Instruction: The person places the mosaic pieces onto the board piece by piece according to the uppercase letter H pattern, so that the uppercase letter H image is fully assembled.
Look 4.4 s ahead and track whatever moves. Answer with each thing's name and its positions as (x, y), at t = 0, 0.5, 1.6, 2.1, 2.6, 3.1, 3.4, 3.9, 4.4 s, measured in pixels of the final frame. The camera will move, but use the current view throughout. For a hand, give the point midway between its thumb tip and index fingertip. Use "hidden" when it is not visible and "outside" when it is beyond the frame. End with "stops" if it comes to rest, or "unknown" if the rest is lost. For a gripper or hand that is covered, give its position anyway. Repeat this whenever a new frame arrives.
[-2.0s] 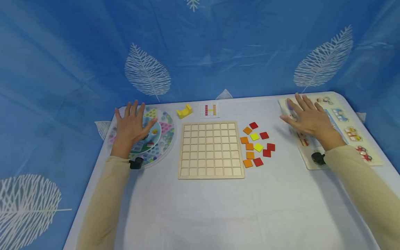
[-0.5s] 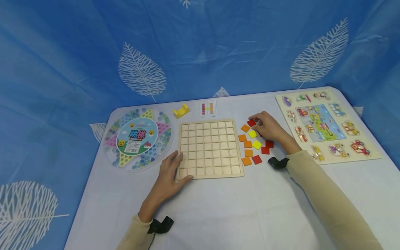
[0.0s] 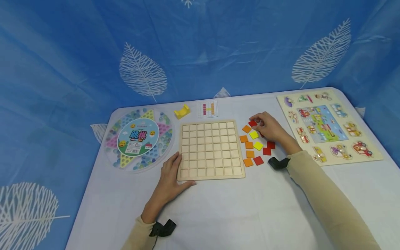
red square mosaic tile: (252, 124) (253, 124) (253, 123) (253, 124) (251, 123) (232, 120) (213, 123) (200, 131) (199, 133)
right hand: (254, 123) (254, 124) (254, 123) (254, 123) (252, 123) (233, 121) (214, 125) (201, 132) (200, 133)

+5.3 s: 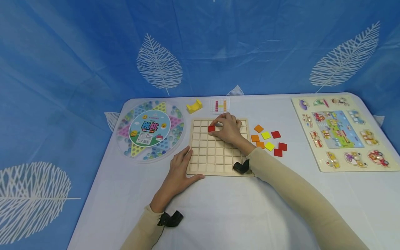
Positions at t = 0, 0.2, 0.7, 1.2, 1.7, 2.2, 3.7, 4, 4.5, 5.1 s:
red square mosaic tile: (276, 135) (276, 135) (276, 135) (276, 135) (276, 135) (276, 134) (276, 134) (276, 134) (276, 134) (269, 130)
right hand: (211, 129) (211, 130) (214, 127) (256, 127) (276, 134) (277, 135) (277, 135) (277, 135) (277, 135) (270, 131)

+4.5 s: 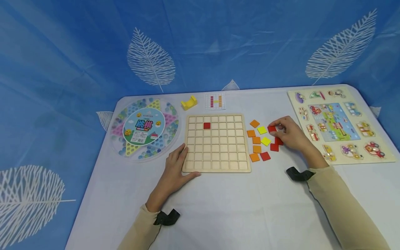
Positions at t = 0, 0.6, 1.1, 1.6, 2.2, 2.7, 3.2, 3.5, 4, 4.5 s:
red square mosaic tile: (272, 128) (265, 125) (226, 127) (208, 129) (207, 132) stops
right hand: (273, 130) (266, 126) (227, 128) (207, 131) (207, 133) (207, 133) (206, 133) (206, 134) (213, 131) (252, 138)

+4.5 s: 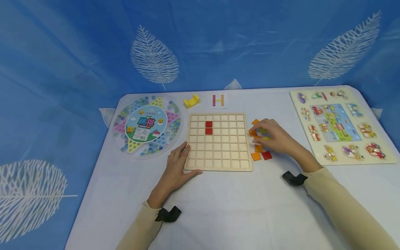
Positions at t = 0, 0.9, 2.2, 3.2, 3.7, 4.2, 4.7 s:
red square mosaic tile: (267, 156) (266, 155) (267, 155) (266, 154) (258, 149) (221, 138) (210, 138)
right hand: (254, 138) (269, 157) (271, 157) (269, 156) (260, 151) (223, 141) (211, 139)

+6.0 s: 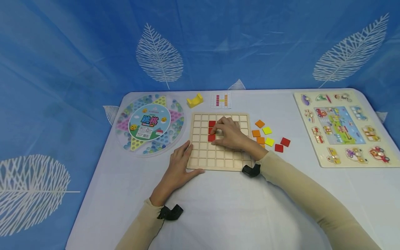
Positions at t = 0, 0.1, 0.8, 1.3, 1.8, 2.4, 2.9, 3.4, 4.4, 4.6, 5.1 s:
red square mosaic tile: (279, 148) (279, 148) (279, 148) (279, 148) (279, 148) (279, 148) (279, 147) (279, 147) (279, 147) (279, 147) (268, 145)
right hand: (212, 139) (212, 139) (213, 139) (217, 139) (254, 142) (279, 149) (280, 150) (281, 150) (281, 149) (281, 149) (269, 147)

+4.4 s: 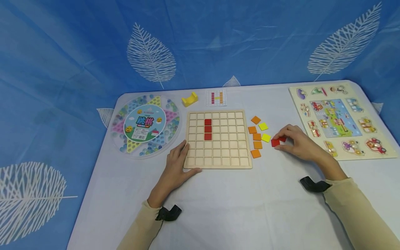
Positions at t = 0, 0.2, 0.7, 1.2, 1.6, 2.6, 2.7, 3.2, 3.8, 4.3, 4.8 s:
red square mosaic tile: (276, 142) (275, 143) (264, 141) (220, 144) (208, 143) stops
right hand: (278, 145) (277, 145) (265, 143) (221, 145) (208, 145) (208, 146) (208, 146) (209, 146) (212, 146) (245, 136) (278, 137)

